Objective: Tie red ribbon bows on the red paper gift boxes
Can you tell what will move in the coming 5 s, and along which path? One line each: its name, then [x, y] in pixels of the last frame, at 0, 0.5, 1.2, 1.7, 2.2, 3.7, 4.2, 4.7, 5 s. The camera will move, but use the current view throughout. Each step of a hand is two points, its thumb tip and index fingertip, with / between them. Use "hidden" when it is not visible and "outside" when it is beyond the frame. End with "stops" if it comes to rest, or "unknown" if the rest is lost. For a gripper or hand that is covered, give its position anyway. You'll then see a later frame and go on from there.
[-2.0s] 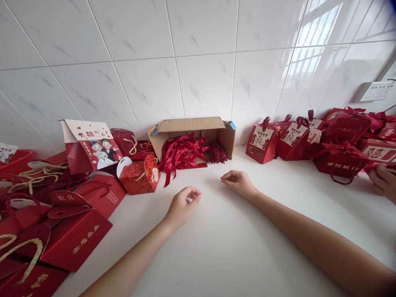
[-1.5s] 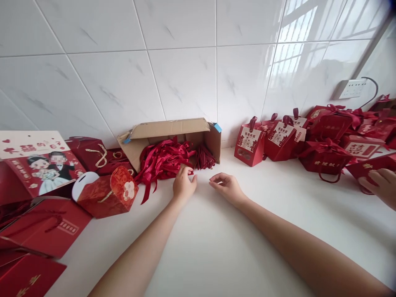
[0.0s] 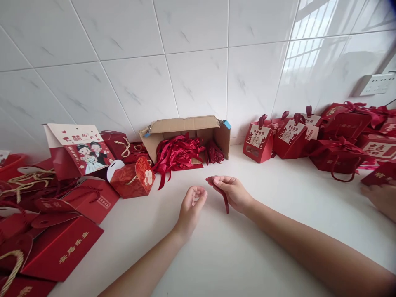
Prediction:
red gift box with bride and groom picture: [79, 150] [79, 150] [79, 150] [79, 150] [79, 150] [183, 223] [188, 243] [185, 242] [192, 229]
dark red handle strap: [220, 192] [216, 203] [223, 204] [227, 203] [229, 204] [187, 240] [191, 260] [183, 252] [159, 233]
left hand: [206, 191]/[205, 192] [203, 192]/[202, 191] [203, 194]/[204, 193] [167, 268]/[161, 234] outside [159, 221]/[158, 206] [165, 243]/[171, 229] unknown
right hand: [215, 181]/[213, 184] [209, 191]/[207, 191] [212, 188]/[215, 185] [217, 186]/[219, 183] [217, 189]/[218, 184] [184, 222]/[181, 222] [187, 225]/[178, 235] [180, 234]/[187, 240] [188, 224]/[193, 231]

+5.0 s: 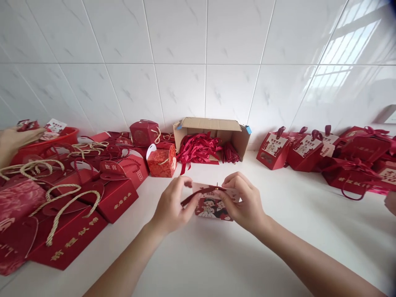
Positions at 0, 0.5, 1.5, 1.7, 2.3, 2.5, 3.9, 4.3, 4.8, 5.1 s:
red gift box with bride and groom picture: [212, 204] [210, 209] [210, 212] [210, 211] [209, 212] [215, 209] [212, 198] [215, 213] [282, 177] [325, 165]
dark red handle strap: [198, 194] [192, 182] [204, 205] [203, 204] [203, 202] [203, 210] [204, 209] [213, 189] [286, 153] [298, 149]
left hand: [198, 197]/[196, 187] [188, 180]/[188, 170] [210, 200]/[217, 199] [210, 200]/[216, 200] [210, 198]/[214, 201] [210, 206]/[217, 205] [212, 204]/[204, 190] [211, 198]/[202, 168] [213, 196]/[207, 174] [216, 199]/[213, 181]
right hand: [221, 190]/[226, 194] [222, 206]/[224, 211] [222, 210]/[219, 215] [221, 210]/[218, 215] [220, 211]/[219, 215] [222, 208]/[221, 212] [223, 204]/[221, 212] [223, 194]/[223, 186] [289, 160]/[289, 157] [297, 147]/[299, 136]

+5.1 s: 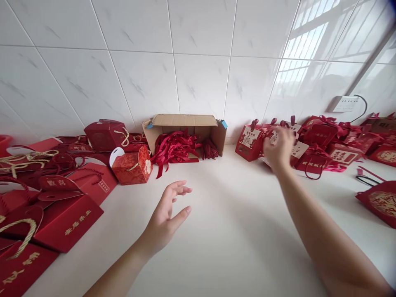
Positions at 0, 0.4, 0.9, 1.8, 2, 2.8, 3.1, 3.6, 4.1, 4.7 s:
red gift box with bride and groom picture: [291, 154] [281, 153] stops
dark red handle strap: [268, 142] [285, 135] stops
dark red handle strap: hidden hidden hidden hidden hidden [182, 173] [176, 188] [193, 210] [206, 228] [202, 234]
left hand: [189, 205]/[186, 185] [190, 208]/[190, 192] [196, 222]/[198, 205] [206, 154]/[204, 150] [205, 144]/[203, 146] [187, 171]/[185, 167] [180, 188]/[178, 189] [196, 205]/[196, 201] [207, 229]/[210, 198] [206, 232]/[214, 206]
right hand: [267, 140]/[268, 129] [216, 160]/[218, 159] [216, 161]/[216, 161] [223, 149]/[223, 153] [222, 149]/[222, 153] [227, 152]/[228, 155] [218, 184]/[219, 187] [211, 207]/[213, 207] [214, 204]/[216, 204] [215, 206]/[216, 201]

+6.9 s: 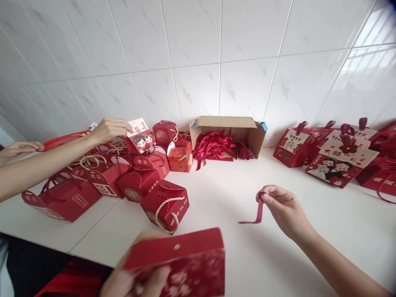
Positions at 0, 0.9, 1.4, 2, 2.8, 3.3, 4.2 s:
red floral gift box: [183, 266] [245, 223] [251, 236] [246, 229] [249, 231] [247, 229] [246, 226]
dark red handle strap: [257, 214] [256, 220] [258, 235] [207, 258] [236, 238] [249, 260] [246, 264]
left hand: [169, 207]/[171, 204] [242, 218]/[241, 214] [255, 245]/[245, 226] [209, 256]/[213, 258] [235, 232]/[243, 227] [246, 253]/[263, 251] [242, 254]/[259, 248]
right hand: [261, 195]/[261, 197] [253, 214]/[253, 218] [256, 224]/[262, 218] [258, 253]/[266, 246] [259, 254]/[268, 251] [264, 251]/[269, 246] [260, 250]/[258, 240]

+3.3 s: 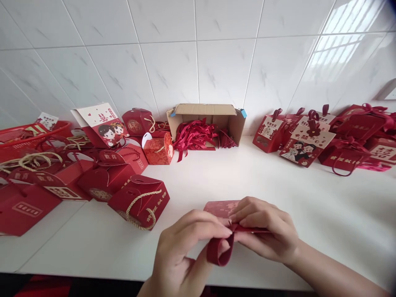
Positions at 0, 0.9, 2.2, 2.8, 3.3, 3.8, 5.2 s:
red floral gift box: [224, 216] [224, 213] [228, 214] [224, 220] [221, 220] [217, 223] [329, 160]
dark red handle strap: [220, 250] [217, 255] [216, 229] [219, 286] [221, 290] [219, 283] hidden
left hand: [218, 243]/[232, 239] [215, 245]/[230, 236] [220, 228]/[230, 230] [220, 260]/[223, 272] [222, 262]/[221, 284] [225, 267]/[215, 277] [207, 225]/[199, 203]
right hand: [235, 238]/[239, 233] [231, 238]/[229, 228] [234, 233]/[230, 224] [248, 257]/[235, 255] [243, 256]/[238, 262] [247, 254]/[240, 265] [311, 169]/[354, 167]

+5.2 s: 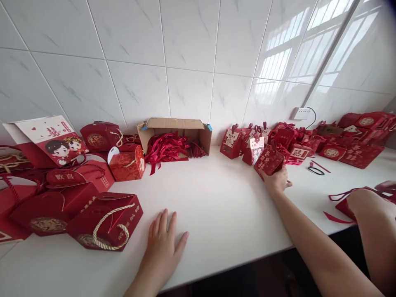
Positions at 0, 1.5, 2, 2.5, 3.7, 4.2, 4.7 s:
red gift box with bride and groom picture: [254, 150] [254, 150] [270, 152] [277, 149] stops
dark red handle strap with brass pin: hidden hidden hidden hidden [225, 174] [208, 185] [182, 190]
left hand: [184, 233]/[175, 214] [177, 229]/[174, 214] unknown
right hand: [260, 169]/[283, 165] [241, 167]/[237, 164] [247, 159]/[253, 156] [249, 142]/[258, 142] unknown

